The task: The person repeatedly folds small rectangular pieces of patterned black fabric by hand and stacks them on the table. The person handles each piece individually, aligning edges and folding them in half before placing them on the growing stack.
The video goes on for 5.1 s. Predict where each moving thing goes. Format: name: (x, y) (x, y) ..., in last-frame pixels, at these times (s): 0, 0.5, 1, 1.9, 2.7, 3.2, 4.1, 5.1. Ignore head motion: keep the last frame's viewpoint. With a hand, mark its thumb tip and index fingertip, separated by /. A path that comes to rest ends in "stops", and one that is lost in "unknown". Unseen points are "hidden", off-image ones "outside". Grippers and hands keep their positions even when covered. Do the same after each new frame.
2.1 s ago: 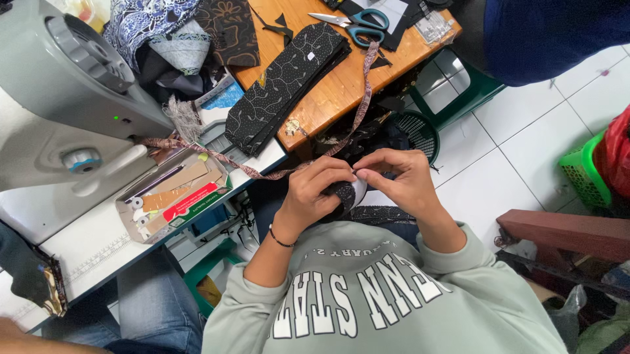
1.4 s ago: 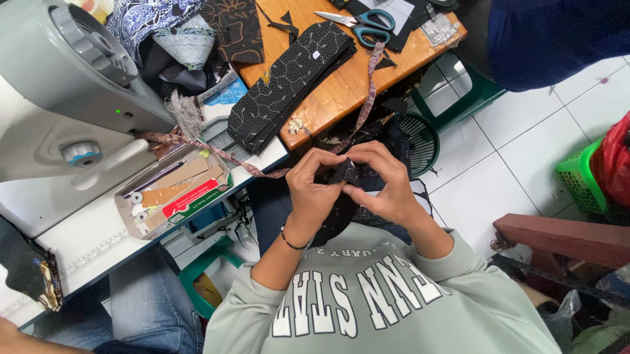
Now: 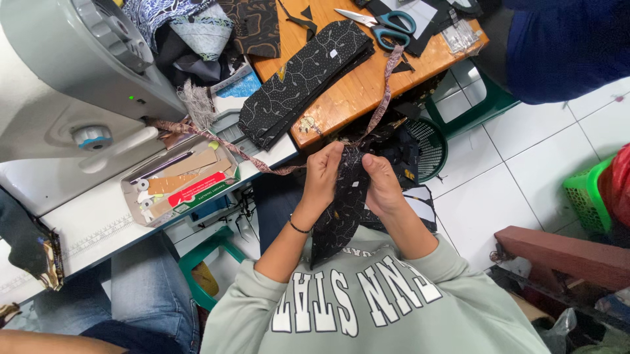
black patterned fabric piece: (341, 205) (396, 181) (332, 186) (339, 209) (351, 180) (337, 179) (334, 168) (294, 148)
left hand: (340, 142)/(340, 163) (316, 155)/(320, 146) (334, 172)/(324, 162) (347, 199)/(346, 192) (346, 176)/(343, 169) (309, 157)/(335, 159) (328, 176)/(327, 156) (223, 128)/(227, 135)
right hand: (369, 156)/(352, 162) (467, 191)/(446, 182) (376, 172)/(372, 156) (362, 201)/(362, 195) (368, 145)/(366, 147) (348, 163)/(338, 164) (347, 135)/(350, 144) (348, 163)/(358, 159)

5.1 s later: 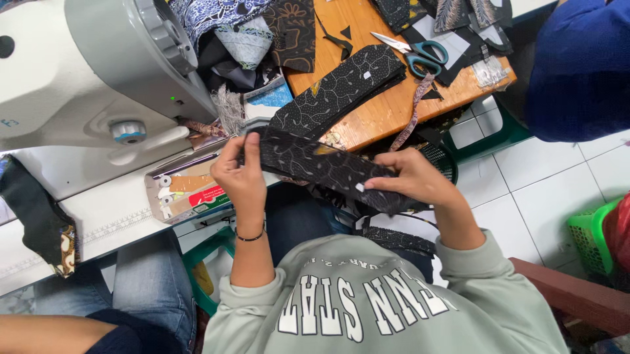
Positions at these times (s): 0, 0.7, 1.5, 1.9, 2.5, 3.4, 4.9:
black patterned fabric piece: (333, 170) (334, 89) (352, 112) stops
black patterned fabric piece: (399, 234) (399, 234) (389, 234) (387, 234) (387, 233) (393, 227) (373, 188)
left hand: (255, 136)/(256, 142) (272, 121)/(266, 137) (374, 248)/(376, 226) (379, 236)/(377, 222) (374, 234)/(375, 220) (377, 232)/(382, 206) (363, 171)/(367, 159)
right hand: (370, 183)/(380, 180) (392, 25)/(406, 38) (394, 247)/(391, 231) (393, 239)/(393, 229) (389, 237)/(390, 223) (392, 234)/(384, 212) (377, 186)/(385, 185)

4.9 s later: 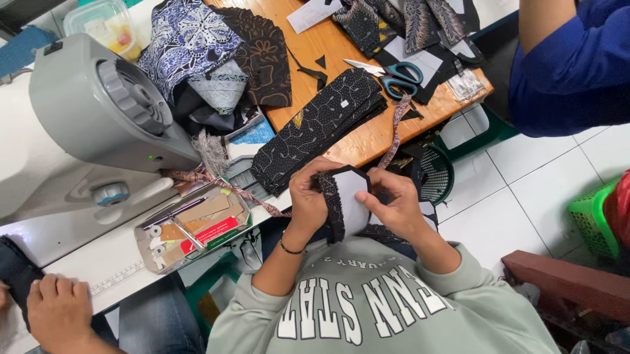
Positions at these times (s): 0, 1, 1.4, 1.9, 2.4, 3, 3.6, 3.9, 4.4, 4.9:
black patterned fabric piece: (345, 202) (349, 202) (347, 205) (356, 218) (350, 202) (360, 201) (332, 190) (355, 208) (351, 213) (343, 227)
left hand: (342, 180)/(343, 169) (338, 195)/(348, 180) (340, 182)/(342, 171) (345, 183)/(349, 186) (347, 160)/(345, 168) (359, 181)/(357, 166) (318, 156)/(287, 133) (345, 185)/(343, 170) (350, 191)/(350, 184) (352, 208)/(358, 200)
right hand: (358, 194)/(366, 191) (359, 180)/(360, 175) (351, 194)/(354, 168) (360, 187)/(362, 191) (372, 171)/(353, 167) (393, 146)/(379, 155) (416, 193)/(403, 204) (361, 178)/(360, 165) (361, 190)/(364, 183) (363, 206)/(342, 200)

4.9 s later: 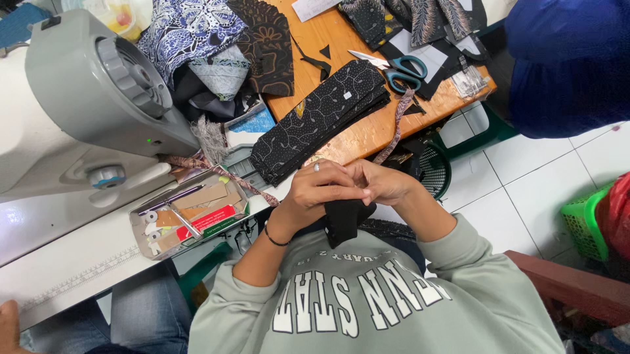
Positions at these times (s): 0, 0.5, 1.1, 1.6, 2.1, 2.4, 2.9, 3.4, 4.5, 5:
black patterned fabric piece: (345, 218) (340, 172) (344, 176) (341, 172) (302, 154) (313, 113) (326, 119) stops
black patterned fabric piece: (388, 224) (388, 224) (388, 224) (388, 224) (388, 224) (388, 224) (388, 224) (379, 210) (434, 206) (431, 207)
left hand: (355, 200)/(362, 192) (332, 155)/(324, 148) (309, 155)/(334, 153) (328, 163)/(315, 171) (229, 141)/(229, 144) (263, 147)/(251, 146) (328, 198)/(323, 194) (369, 222)/(368, 207) (350, 198)/(368, 186) (362, 192)/(364, 180)
right hand: (365, 199)/(344, 191) (358, 166)/(351, 153) (350, 158)/(341, 154) (354, 139)/(354, 149) (361, 149)/(370, 149) (355, 51)/(363, 50) (381, 196)/(383, 191) (384, 222)/(387, 219) (382, 192)/(379, 179) (370, 183)/(371, 176)

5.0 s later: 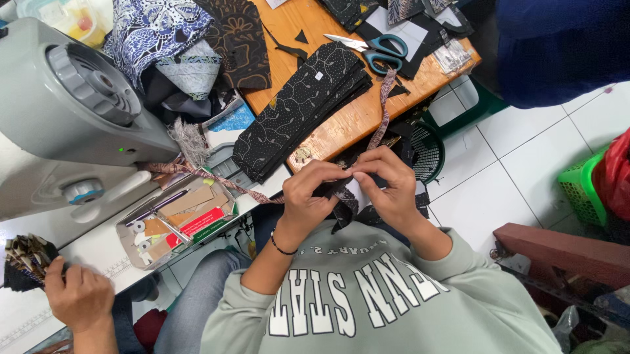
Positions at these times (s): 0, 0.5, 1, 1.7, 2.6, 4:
black patterned fabric piece: (348, 200) (352, 211) (342, 208) (350, 199) (334, 202) (324, 209)
left hand: (345, 183)/(346, 171) (339, 181)/(343, 177) (339, 156)/(333, 173) (346, 194)/(340, 176) (322, 179)/(323, 167) (325, 189)/(321, 180)
right hand: (353, 173)/(353, 166) (359, 180)/(356, 183) (364, 174)/(345, 167) (391, 156)/(368, 158) (336, 170)/(336, 166) (329, 181)/(331, 176)

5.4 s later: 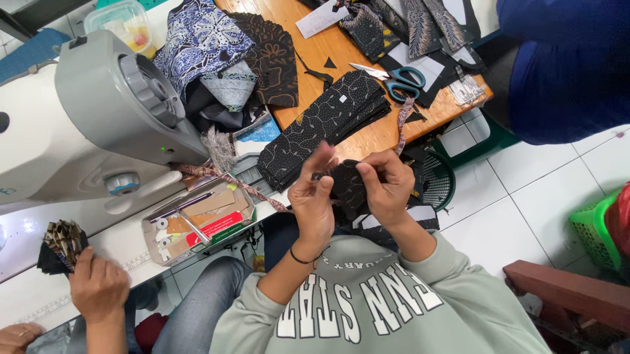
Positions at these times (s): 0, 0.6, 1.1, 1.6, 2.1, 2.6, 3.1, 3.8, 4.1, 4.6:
black patterned fabric piece: (348, 187) (344, 192) (320, 127) (328, 130) stops
black patterned fabric piece: (379, 226) (379, 226) (379, 226) (379, 226) (395, 221) (399, 206) (378, 193) (361, 188) (360, 178) (351, 200)
left hand: (327, 181)/(331, 172) (330, 187)/(325, 177) (276, 163)/(261, 156) (369, 223)/(368, 219) (376, 229)/(379, 217) (373, 215)/(384, 191) (356, 184)/(353, 172) (348, 182)/(351, 169) (346, 174)/(342, 160) (338, 149)/(353, 154)
right hand: (359, 161)/(365, 166) (340, 185)/(347, 176) (354, 73)/(361, 66) (393, 215)/(389, 212) (395, 228)/(396, 222) (396, 214)/(396, 210) (374, 192)/(375, 190) (357, 166)/(358, 161) (352, 186)/(354, 157) (356, 158)/(352, 158)

